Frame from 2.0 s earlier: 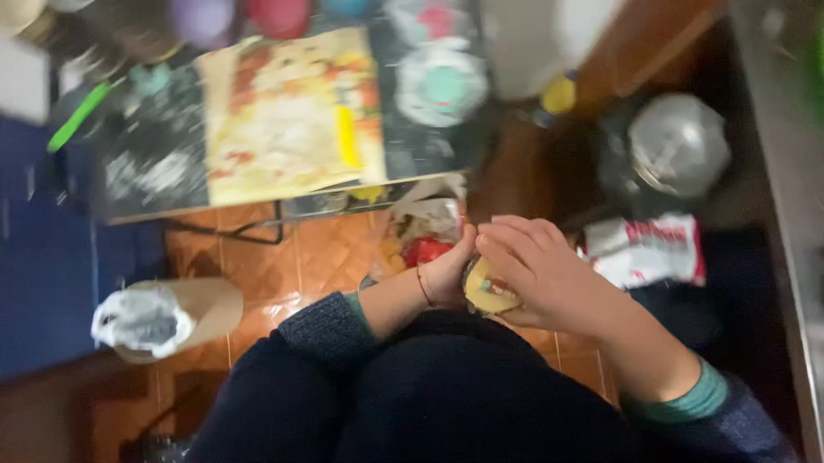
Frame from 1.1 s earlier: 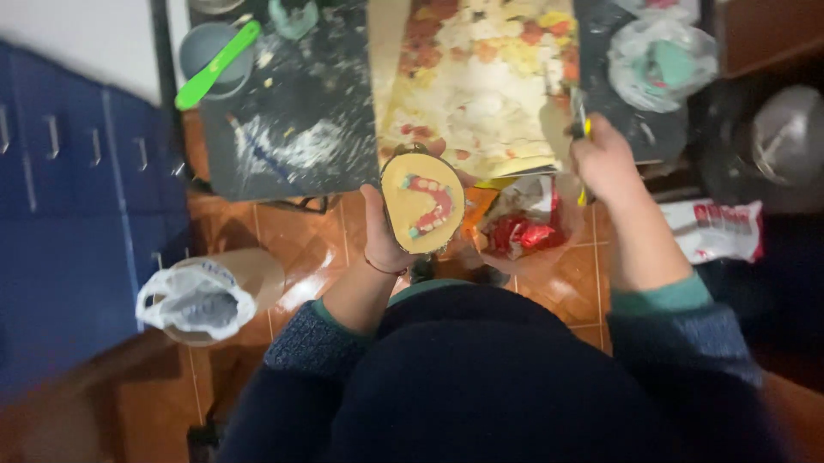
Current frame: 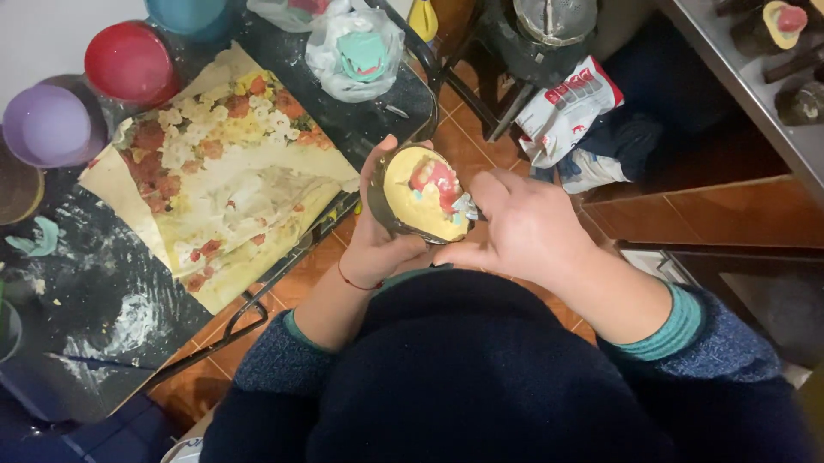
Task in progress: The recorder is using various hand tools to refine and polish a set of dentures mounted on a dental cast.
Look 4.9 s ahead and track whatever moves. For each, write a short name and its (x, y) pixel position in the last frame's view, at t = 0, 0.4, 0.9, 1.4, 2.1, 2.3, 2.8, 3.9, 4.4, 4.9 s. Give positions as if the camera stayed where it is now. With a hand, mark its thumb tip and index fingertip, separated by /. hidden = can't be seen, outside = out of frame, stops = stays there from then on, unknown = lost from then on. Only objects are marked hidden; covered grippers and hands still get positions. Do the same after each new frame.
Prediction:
metal flask with yellow cast and denture: (420, 194) (426, 199) (424, 194) (408, 189) (410, 186) (408, 186) (406, 185) (403, 175) stops
yellow utility knife: (474, 210) (480, 211) (473, 209) (457, 199) (455, 196) (453, 194) (460, 194) (449, 188) (456, 185) (449, 190)
left hand: (424, 245)/(388, 137) (434, 260)/(395, 146) (439, 245)/(397, 143) (430, 219)/(382, 146) (429, 209)/(380, 149) (431, 209)/(380, 147) (428, 209)/(374, 148) (428, 200)/(373, 137) (439, 216)/(378, 144) (441, 214)/(382, 144)
right hand: (439, 260)/(479, 194) (445, 267)/(487, 192) (444, 257)/(494, 204) (436, 233)/(472, 193) (434, 222)/(471, 197) (432, 221)/(470, 196) (433, 217)/(475, 195) (431, 206)/(470, 185) (434, 220)/(476, 176) (433, 212)/(471, 187)

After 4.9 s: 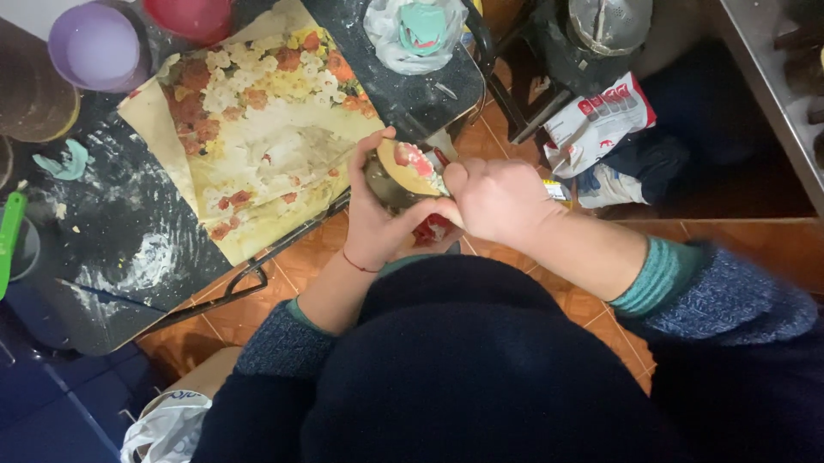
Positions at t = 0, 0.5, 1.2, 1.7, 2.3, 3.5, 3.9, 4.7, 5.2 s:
metal flask with yellow cast and denture: (406, 172) (406, 182) (402, 179) (392, 189) (396, 200) (402, 213) (400, 209) (403, 218) (406, 220)
yellow utility knife: (447, 184) (456, 186) (449, 187) (545, 169) (462, 158) (452, 150) (430, 194) (429, 200) (429, 201)
left hand: (438, 210)/(382, 137) (414, 213)/(382, 139) (411, 194)/(380, 140) (413, 215)/(358, 154) (423, 226)/(386, 176) (351, 189)/(411, 182) (346, 195)/(390, 153) (364, 216)/(397, 168) (376, 211)/(404, 173)
right hand: (429, 207)/(468, 184) (432, 235)/(473, 176) (435, 221)/(469, 188) (480, 188)/(480, 173) (418, 182)/(433, 128) (447, 162)/(440, 166) (430, 203)/(444, 205) (425, 207)/(441, 215) (427, 206)/(438, 221)

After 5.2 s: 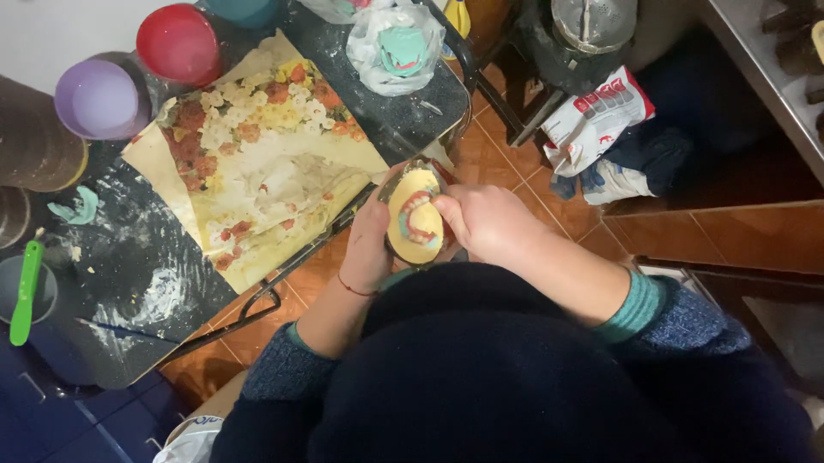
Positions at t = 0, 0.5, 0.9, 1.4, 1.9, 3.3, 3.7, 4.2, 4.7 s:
metal flask with yellow cast and denture: (415, 213) (417, 215) (411, 218) (416, 219) (418, 217) (421, 181) (442, 180) (447, 180) (438, 171)
yellow utility knife: (440, 193) (442, 189) (450, 186) (445, 200) (444, 199) (493, 180) (474, 190) (473, 191) (467, 179)
left hand: (382, 205)/(414, 165) (395, 216)/(407, 163) (365, 197)/(413, 164) (375, 208)/(418, 163) (399, 215)/(412, 165) (354, 145)/(428, 124) (385, 132)/(464, 146) (415, 149)/(466, 156) (406, 142)/(450, 147)
right hand: (437, 199)/(449, 213) (439, 197)/(445, 213) (451, 193)/(459, 212) (446, 211)/(459, 219) (442, 203)/(454, 217) (481, 195)/(493, 184) (443, 252)/(478, 176) (443, 244)/(475, 171) (446, 214)/(480, 170)

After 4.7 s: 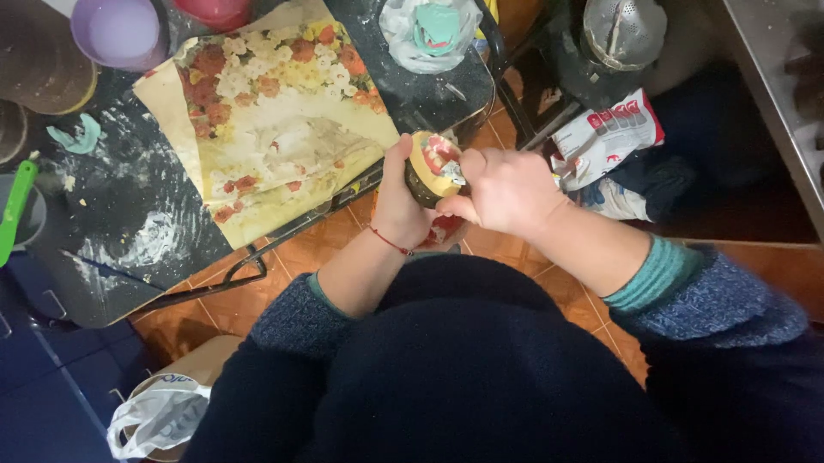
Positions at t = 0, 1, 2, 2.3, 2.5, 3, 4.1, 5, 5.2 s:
metal flask with yellow cast and denture: (434, 167) (433, 164) (430, 161) (431, 161) (434, 163) (433, 162) (431, 156) (398, 168) (392, 174)
left hand: (403, 137)/(446, 144) (406, 136)/(443, 143) (404, 132)/(440, 145) (409, 141)/(415, 122) (416, 144)/(421, 124) (418, 140)/(421, 125) (421, 137)/(422, 117) (404, 195)/(383, 101) (363, 190)/(386, 116)
right hand: (440, 210)/(475, 169) (441, 213)/(482, 165) (444, 194)/(478, 171) (447, 209)/(485, 170) (449, 209)/(484, 171) (449, 201)/(485, 179) (453, 199)/(485, 175) (469, 179)/(479, 169) (455, 188)/(456, 175)

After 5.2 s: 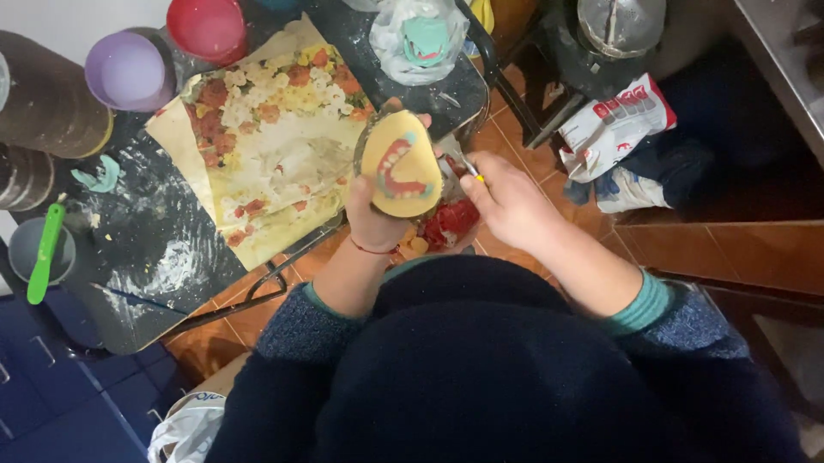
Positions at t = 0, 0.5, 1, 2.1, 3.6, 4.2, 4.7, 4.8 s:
metal flask with yellow cast and denture: (400, 163) (404, 166) (406, 169) (398, 176) (430, 177) (425, 175) stops
yellow utility knife: (475, 174) (450, 194) (449, 198) (443, 202) (495, 183) (477, 169) (466, 174) (463, 174)
left hand: (369, 178)/(396, 105) (369, 181)/(389, 115) (373, 179)/(392, 124) (362, 201)/(373, 119) (362, 187)/(415, 128) (353, 177)/(406, 132) (381, 194)/(408, 138) (384, 194)/(409, 138)
right hand: (465, 180)/(466, 167) (454, 205)/(466, 208) (450, 206)/(463, 213) (447, 212)/(457, 217) (483, 163)/(471, 168) (477, 179)/(489, 186) (472, 178)/(480, 182) (470, 180)/(484, 193)

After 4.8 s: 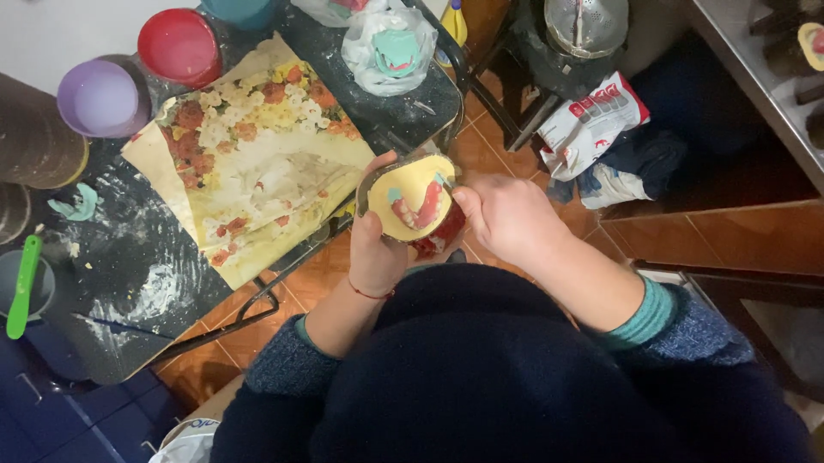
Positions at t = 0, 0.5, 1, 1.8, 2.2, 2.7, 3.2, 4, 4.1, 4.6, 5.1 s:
metal flask with yellow cast and denture: (409, 197) (409, 200) (411, 198) (414, 210) (415, 210) (419, 213) (422, 214) (420, 219) (421, 217) (416, 216) (413, 221)
yellow utility knife: (452, 185) (446, 183) (446, 183) (455, 199) (449, 196) (461, 208) (460, 205) (462, 209) (456, 208) (456, 202) (484, 160)
left hand: (370, 213)/(394, 155) (383, 218)/(391, 159) (388, 216)/(395, 162) (367, 200)/(406, 167) (387, 212)/(404, 170) (374, 187)/(418, 173) (379, 188)/(418, 176) (384, 193)/(423, 193) (384, 196)/(418, 188) (377, 196)/(406, 185) (368, 197)/(410, 184)
right hand: (458, 191)/(474, 201) (446, 189)/(460, 208) (447, 187)/(457, 208) (458, 202)/(475, 207) (450, 197)/(464, 212) (461, 217)/(481, 215) (458, 214)/(483, 215) (454, 224)/(480, 214) (454, 220)/(475, 219) (454, 211)/(477, 204) (462, 172)/(478, 167)

